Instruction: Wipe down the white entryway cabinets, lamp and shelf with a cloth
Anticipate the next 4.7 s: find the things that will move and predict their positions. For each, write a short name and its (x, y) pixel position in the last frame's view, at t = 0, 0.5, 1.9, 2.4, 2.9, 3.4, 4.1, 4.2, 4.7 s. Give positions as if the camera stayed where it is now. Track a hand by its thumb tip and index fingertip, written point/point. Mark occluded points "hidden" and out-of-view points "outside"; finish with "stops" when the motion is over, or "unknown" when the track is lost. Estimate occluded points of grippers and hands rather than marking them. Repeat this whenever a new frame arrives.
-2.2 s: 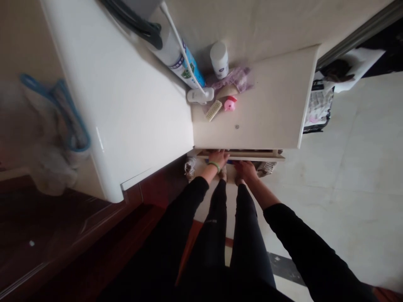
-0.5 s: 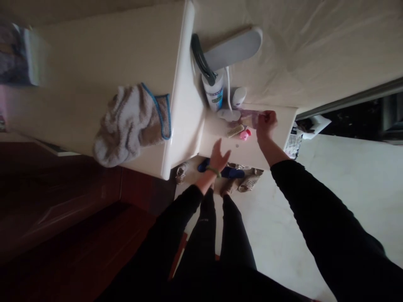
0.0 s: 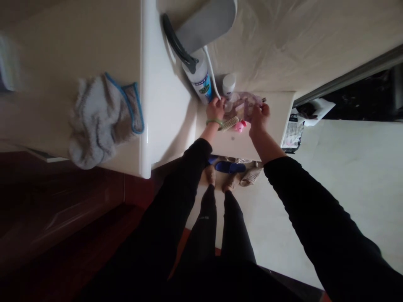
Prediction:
purple lace switch cover: (244, 106) (262, 107) hidden hidden hidden hidden hidden hidden hidden
right hand: (260, 99)/(253, 103) (262, 131)/(260, 129) unknown

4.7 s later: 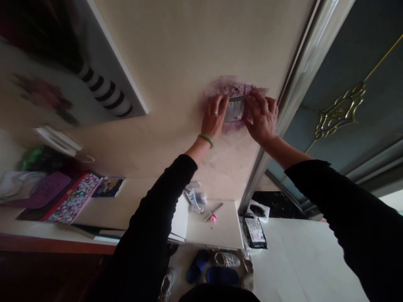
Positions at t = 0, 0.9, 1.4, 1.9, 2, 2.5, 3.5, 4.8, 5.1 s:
purple lace switch cover: (234, 104) (235, 100) (234, 100) (228, 131) hidden hidden hidden hidden hidden
dark gray curved handle tool: (186, 189) (186, 189) (186, 189) (186, 189) (186, 189) (186, 189) (189, 217) (189, 230) (167, 225)
left hand: (236, 114)/(229, 96) (223, 118)/(220, 97) (227, 123)/(220, 99) (204, 196)/(200, 185) (199, 215)/(196, 206) (188, 230)/(192, 224) (192, 218)/(194, 219) (192, 223)/(195, 227) (172, 215)/(175, 214)
right hand: (244, 116)/(243, 98) (233, 116)/(243, 92) (241, 117)/(245, 92) (235, 175)/(240, 159) (228, 196)/(232, 184) (195, 209)/(198, 201) (198, 213)/(201, 213) (198, 200)/(200, 201) (198, 202)/(199, 204)

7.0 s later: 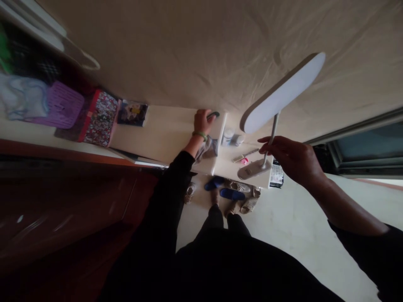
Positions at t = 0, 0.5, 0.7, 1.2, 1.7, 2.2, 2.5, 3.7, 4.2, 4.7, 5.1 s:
white gooseneck desk lamp: (275, 128) (177, 142) (146, 163) (186, 139) (240, 156) (294, 141) (316, 159) (386, 191) (339, 128) (296, 129) (303, 153)
gray cloth with blue trim: (208, 148) (208, 148) (200, 150) (232, 167) (251, 171) (265, 174) (282, 180) (277, 196) (286, 181) (267, 187) (261, 189)
left hand: (216, 118)/(216, 116) (195, 167)/(199, 171) (176, 168)/(178, 170) (204, 150)/(204, 154) (249, 165)/(243, 157) (259, 176)/(250, 165) (266, 178)/(250, 164) (278, 202)/(274, 185) (268, 180)/(257, 170) (258, 180)/(248, 173) (266, 188)/(250, 175)
right hand: (264, 146)/(258, 144) (193, 148)/(188, 141) (195, 165)/(193, 155) (238, 172)/(237, 164) (251, 172)/(255, 169) (267, 176)/(269, 176) (286, 181)/(284, 176) (284, 184)/(262, 171) (292, 182)/(276, 170) (272, 197)/(263, 181) (271, 191)/(261, 176)

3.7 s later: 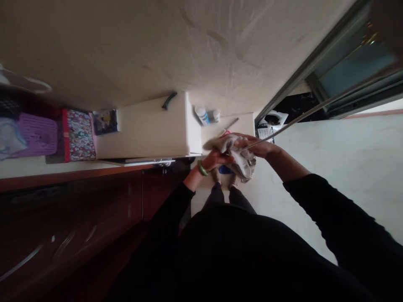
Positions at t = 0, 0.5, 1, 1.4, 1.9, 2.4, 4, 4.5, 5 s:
white gooseneck desk lamp: (296, 120) (251, 77) (228, 89) (238, 107) (205, 71) (220, 79) (163, 111) (164, 97) (148, 99)
gray cloth with blue trim: (236, 155) (242, 140) (228, 151) (227, 154) (228, 144) (229, 146) (226, 130) (177, 144) (164, 136)
left hand: (236, 160)/(236, 147) (223, 144)/(218, 139) (221, 147)/(214, 144) (225, 152)/(215, 145) (205, 144)/(198, 139) (216, 149)/(206, 144) (182, 132)/(187, 135) (165, 127)/(166, 137) (145, 127)/(144, 124)
right hand: (234, 143)/(222, 138) (241, 139)/(235, 133) (232, 157)/(224, 146) (232, 153)/(224, 143) (235, 142)/(223, 135) (222, 138)/(223, 140) (224, 123)/(220, 120) (174, 134)/(172, 130) (160, 129)/(164, 129)

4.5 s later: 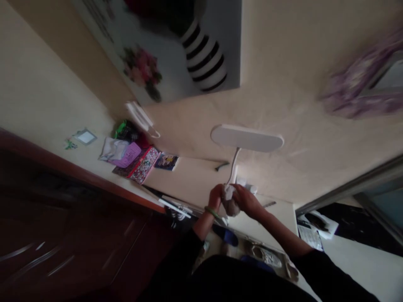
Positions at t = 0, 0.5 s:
white gooseneck desk lamp: (234, 164) (217, 160)
gray cloth with blue trim: (230, 200) (216, 188)
left hand: (225, 183)/(222, 191) (205, 176)/(205, 173)
right hand: (232, 192)/(227, 187) (216, 182)/(217, 183)

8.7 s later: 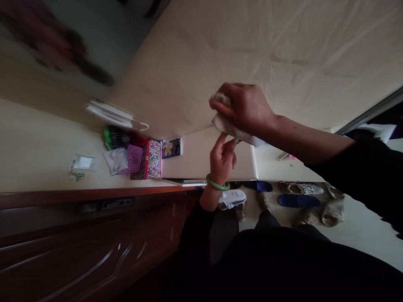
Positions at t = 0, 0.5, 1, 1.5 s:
gray cloth with blue trim: (227, 119) (230, 115) (234, 116) (237, 115)
left hand: (236, 139)/(232, 128) (239, 140)/(232, 132) (237, 140)/(231, 132) (235, 144)/(226, 136)
right hand: (208, 102)/(215, 99) (224, 118)/(223, 105) (230, 113)/(227, 101) (230, 125)/(228, 112)

